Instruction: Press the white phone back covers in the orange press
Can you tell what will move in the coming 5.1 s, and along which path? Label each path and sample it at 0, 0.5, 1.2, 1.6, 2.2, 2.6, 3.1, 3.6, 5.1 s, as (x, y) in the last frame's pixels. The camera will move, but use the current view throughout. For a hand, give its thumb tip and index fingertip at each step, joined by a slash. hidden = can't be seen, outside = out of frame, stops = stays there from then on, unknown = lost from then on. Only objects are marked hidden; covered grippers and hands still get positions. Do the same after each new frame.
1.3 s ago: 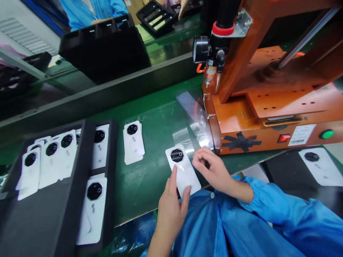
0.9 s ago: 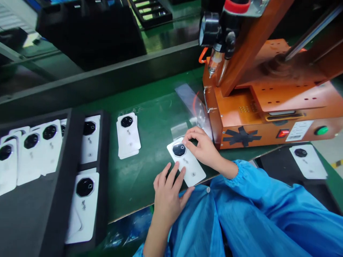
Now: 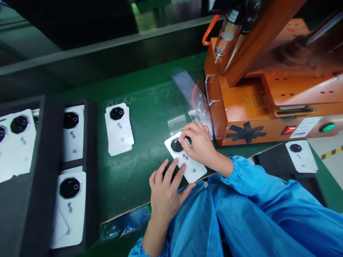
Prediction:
white phone back cover: (185, 158) (185, 158) (182, 159) (253, 164) (326, 154) (316, 154) (327, 152) (315, 118) (266, 102)
white phone back cover: hidden hidden hidden hidden hidden hidden (308, 105) (326, 124) (308, 161)
left hand: (190, 182)/(185, 166) (190, 182)/(185, 166) (184, 180)/(185, 168) (242, 127)/(232, 123) (265, 111)/(250, 117) (261, 113)/(248, 119) (290, 106)/(268, 112) (312, 130)/(289, 134) (239, 162)/(236, 164)
right hand: (182, 138)/(182, 141) (182, 139)/(183, 141) (201, 184)/(192, 178) (323, 207)/(303, 199) outside outside outside outside (323, 148)/(325, 132)

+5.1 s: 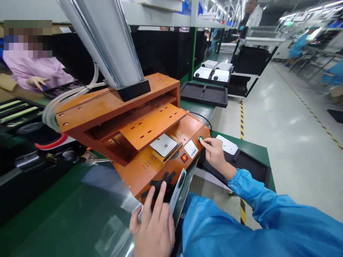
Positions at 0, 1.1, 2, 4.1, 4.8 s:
white phone back cover: (177, 190) (223, 143) stops
clear plastic film strip: (112, 236) (112, 236) outside (77, 251) (77, 251)
left hand: (167, 213)/(169, 216) (207, 243)/(210, 233) (97, 249)/(87, 238) outside outside
right hand: (208, 146)/(200, 140) (222, 142)/(225, 143) outside (101, 247)/(113, 245) (103, 250)/(104, 255)

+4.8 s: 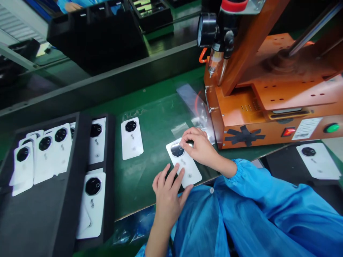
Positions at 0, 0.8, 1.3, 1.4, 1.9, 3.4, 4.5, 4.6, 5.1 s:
white phone back cover: hidden hidden hidden hidden hidden hidden (300, 108) (299, 107) (283, 139)
white phone back cover: (184, 162) (184, 161) (184, 161) (183, 161) (182, 163) (194, 180) (307, 161) (305, 161) (300, 127)
left hand: (188, 185)/(185, 169) (191, 182)/(185, 169) (191, 182)/(185, 169) (191, 182)/(185, 169) (169, 186)/(170, 169) (155, 169)/(162, 158) (298, 113)/(270, 114) (313, 100)/(284, 104) (272, 146)/(258, 153)
right hand: (182, 143)/(182, 145) (179, 145)/(180, 147) (180, 145)/(181, 148) (179, 146)/(181, 146) (195, 189)/(183, 174) (211, 197)/(203, 188) outside/(332, 188) outside/(329, 187) (329, 155)/(319, 143)

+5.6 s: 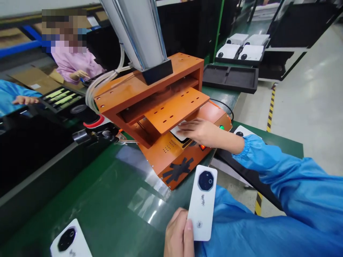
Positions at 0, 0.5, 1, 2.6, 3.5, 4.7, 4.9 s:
white phone back cover: (203, 203) (204, 197) (207, 181) (246, 137) (229, 147) stops
clear plastic film strip: (146, 205) (146, 205) (146, 205) (146, 205) (137, 208) outside outside
left hand: (188, 218)/(196, 230) (189, 212)/(197, 217) (192, 197)/(196, 200) (215, 230)/(221, 224) (116, 198)/(116, 195) outside outside
right hand: (187, 134)/(176, 134) (187, 141)/(175, 135) (232, 138)/(229, 128) (249, 139)/(250, 137) (154, 234)/(146, 238) (137, 256)/outside (132, 225)/(137, 226)

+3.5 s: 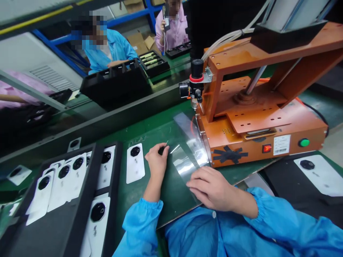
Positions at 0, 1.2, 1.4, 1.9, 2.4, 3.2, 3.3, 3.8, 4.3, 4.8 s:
white phone back cover: (135, 163) (135, 163) (135, 163) (135, 163) (127, 160) (180, 187) (183, 187) (184, 185) stops
clear plastic film strip: (183, 163) (144, 253) outside outside hidden hidden hidden hidden hidden hidden
left hand: (168, 148)/(167, 147) outside/(118, 256) outside (143, 185)/(140, 188) (126, 165)/(116, 164) (183, 214)/(179, 194) (188, 210)/(184, 193) (194, 205)/(186, 190) stops
right hand: (195, 189)/(189, 187) (183, 192)/(181, 195) (179, 172)/(180, 175) (180, 169)/(182, 173) (184, 162)/(186, 167) (182, 158)/(183, 162) (182, 160)/(182, 163) (179, 169)/(179, 172) (180, 165)/(180, 168) (180, 167)/(181, 168)

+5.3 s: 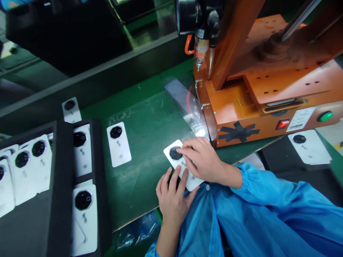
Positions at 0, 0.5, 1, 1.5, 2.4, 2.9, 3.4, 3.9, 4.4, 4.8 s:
white phone back cover: hidden hidden hidden hidden (305, 118) (188, 145) (193, 140) (222, 164) (253, 161) (270, 178)
white phone back cover: (183, 165) (251, 172) outside outside (338, 105) (284, 90) (278, 85) (281, 95) stops
left hand: (195, 184)/(187, 170) (225, 176)/(224, 157) (277, 111)/(253, 109) (268, 111)/(252, 116) (298, 127)/(288, 133) (196, 166)/(194, 164) (195, 160)/(197, 160) (207, 175)/(210, 176) (232, 162)/(233, 165) (239, 175)/(242, 175)
right hand: (188, 156)/(178, 152) (262, 191)/(243, 179) outside outside outside/(338, 115) (294, 97)/(281, 91) (281, 107)/(276, 95) (314, 129)/(320, 113) (327, 141)/(338, 125) (336, 148)/(340, 136)

